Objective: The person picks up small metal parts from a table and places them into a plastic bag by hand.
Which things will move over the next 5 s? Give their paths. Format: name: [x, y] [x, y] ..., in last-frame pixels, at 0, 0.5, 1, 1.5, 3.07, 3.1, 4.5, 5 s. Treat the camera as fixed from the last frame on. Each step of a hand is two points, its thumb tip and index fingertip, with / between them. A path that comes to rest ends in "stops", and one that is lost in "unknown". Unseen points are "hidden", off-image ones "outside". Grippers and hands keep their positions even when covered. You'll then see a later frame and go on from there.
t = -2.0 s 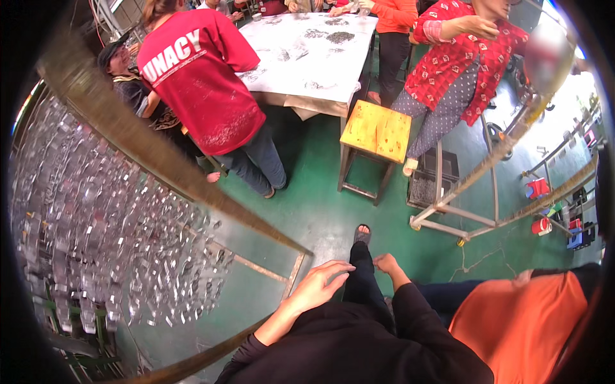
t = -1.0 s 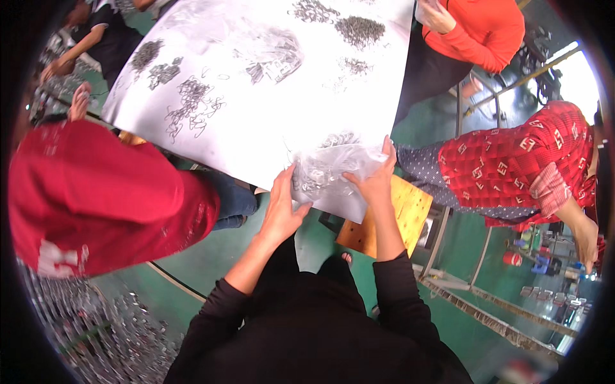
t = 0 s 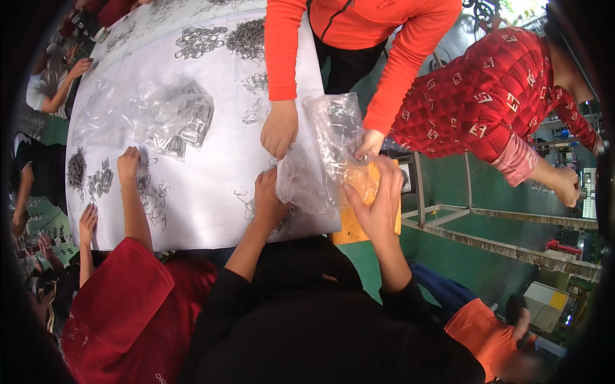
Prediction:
clear empty plastic bag: [341, 144] [313, 174] [317, 201] [305, 190] [278, 215] [274, 219] [269, 206] [272, 199]
left hand: [294, 194]/[290, 172] [287, 171]/[305, 140] [276, 161]/[294, 143] [312, 214]/[337, 186] [251, 162]/[256, 151] [247, 163]/[255, 153] [213, 153]/[218, 156] [188, 163]/[176, 158]
right hand: [351, 184]/[368, 159] [327, 190]/[333, 180] [345, 193]/[346, 190] [335, 178]/[336, 173] [299, 240]/[304, 213] [299, 233]/[310, 201] [342, 191]/[342, 195] [356, 176]/[350, 183]

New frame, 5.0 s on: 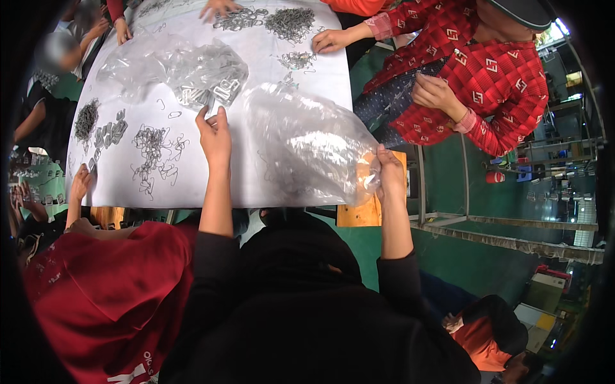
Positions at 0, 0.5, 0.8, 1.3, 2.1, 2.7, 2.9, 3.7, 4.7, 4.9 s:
clear empty plastic bag: [309, 146] [301, 160] [298, 152] [297, 98] [391, 144] [373, 146] [372, 145] [341, 163] [360, 169] [358, 175]
left hand: [223, 110]/[207, 108] [248, 173]/[215, 154] [271, 154]/[269, 141] [261, 121]/[269, 118] [272, 79]/[256, 61] [211, 147]/[202, 115] [231, 149]/[202, 106] [267, 122]/[244, 113] [296, 109]/[294, 83] [284, 113]/[279, 90]
right hand: [380, 145]/[374, 152] [365, 141]/[375, 132] [342, 102]/[345, 88] [303, 46]/[301, 37] [511, 121]/[498, 119] [513, 136]/[500, 133] [513, 129]/[501, 127] [478, 119]/[466, 116] [474, 151]/[464, 151] [476, 174]/[467, 173]

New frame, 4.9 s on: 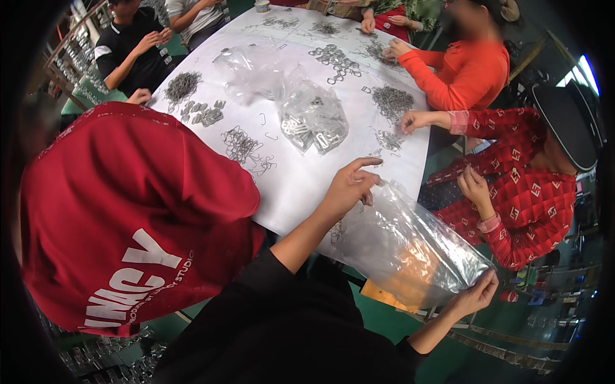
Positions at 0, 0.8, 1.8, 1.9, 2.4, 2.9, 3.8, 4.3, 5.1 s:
clear empty plastic bag: [408, 248] [423, 259] [401, 259] [401, 256] [382, 242] [382, 247] [389, 240] [436, 318] [475, 333]
left hand: [376, 181]/[377, 161] [384, 210]/[381, 210] [352, 232]/[356, 230] [351, 226]/[351, 224] [368, 226]/[368, 228] [367, 219]/[368, 220] [368, 194]/[364, 194] [474, 257]/[472, 257] [516, 302]/[510, 301]
right hand: [494, 272]/[487, 271] [497, 260]/[491, 259] [467, 237]/[463, 233] [466, 242]/[462, 238] [421, 240]/[442, 217] [396, 194]/[396, 193] [408, 296]/[417, 267] [451, 348]/[455, 338] [451, 352]/[451, 348]

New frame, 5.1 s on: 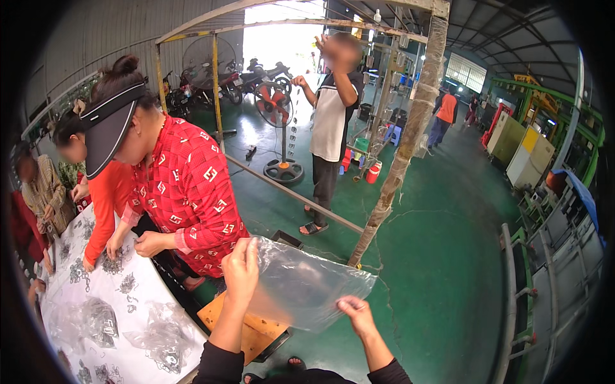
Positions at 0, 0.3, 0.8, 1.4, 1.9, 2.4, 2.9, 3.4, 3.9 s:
clear empty plastic bag: [303, 286] [295, 281] [269, 282] [252, 269] [262, 308] [247, 292] [255, 305] [275, 275] [264, 293]
left hand: [255, 240]/[257, 245] [238, 269]/[237, 249] [216, 283]/[222, 280] [189, 265]/[199, 260] [194, 277]/[200, 268] [177, 259]/[188, 256] [215, 289]/[216, 249] [258, 271]/[262, 270] [244, 303]/[247, 301]
right hand: [340, 304]/[337, 302] [354, 279]/[349, 279] [334, 287]/[333, 283] [327, 284]/[321, 277] [340, 275]/[331, 264] [338, 265]/[322, 257] [284, 300]/[276, 286] [317, 301]/[308, 266] [286, 298]/[285, 295]

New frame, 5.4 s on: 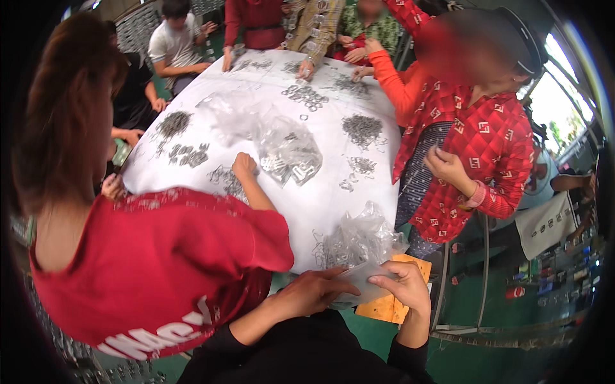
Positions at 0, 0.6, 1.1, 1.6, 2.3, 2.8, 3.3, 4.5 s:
clear empty plastic bag: [360, 284] [355, 240] [355, 236] [340, 248] [337, 238] [332, 210] [321, 208] [286, 211]
clear bag of metal buckles: [303, 156] [303, 156] [303, 156] [303, 156] [313, 149] [314, 131] stops
left hand: [335, 295]/[357, 289] [324, 255]/[335, 249] [325, 245]/[340, 242] [309, 261]/[322, 249] [312, 251]/[322, 239] [307, 224]/[317, 213] [305, 227]/[314, 214] [266, 231]/[264, 228]
right hand: [373, 281]/[375, 278] [410, 222]/[408, 217] [437, 204]/[434, 200] [288, 138]/[289, 116] [330, 121]/[325, 118] [318, 116]/[316, 101] [332, 203]/[318, 197] [307, 202]/[303, 198]

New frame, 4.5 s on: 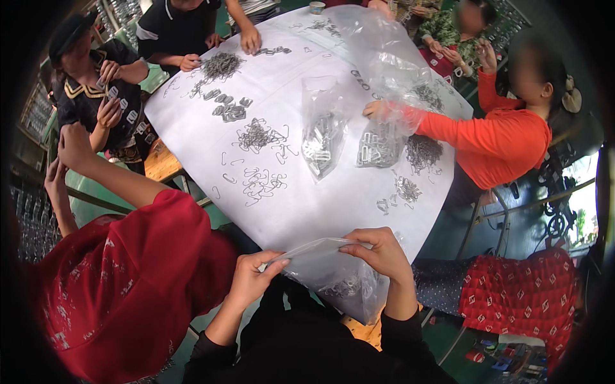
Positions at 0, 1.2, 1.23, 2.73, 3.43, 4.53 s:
clear empty plastic bag: [317, 261] hidden hidden outside stops
large cloudy plastic bag: [384, 62] [349, 275] [352, 286] [400, 365] outside outside
left hand: [284, 262]/[284, 256] outside outside [441, 318]/[430, 319] [420, 370]/[417, 365] [411, 371]/[414, 367]
right hand: [346, 251]/[343, 243] [412, 274]/[414, 266] [409, 286]/[411, 277] outside/[414, 379] [422, 379]/[427, 375] [422, 375]/[420, 372]

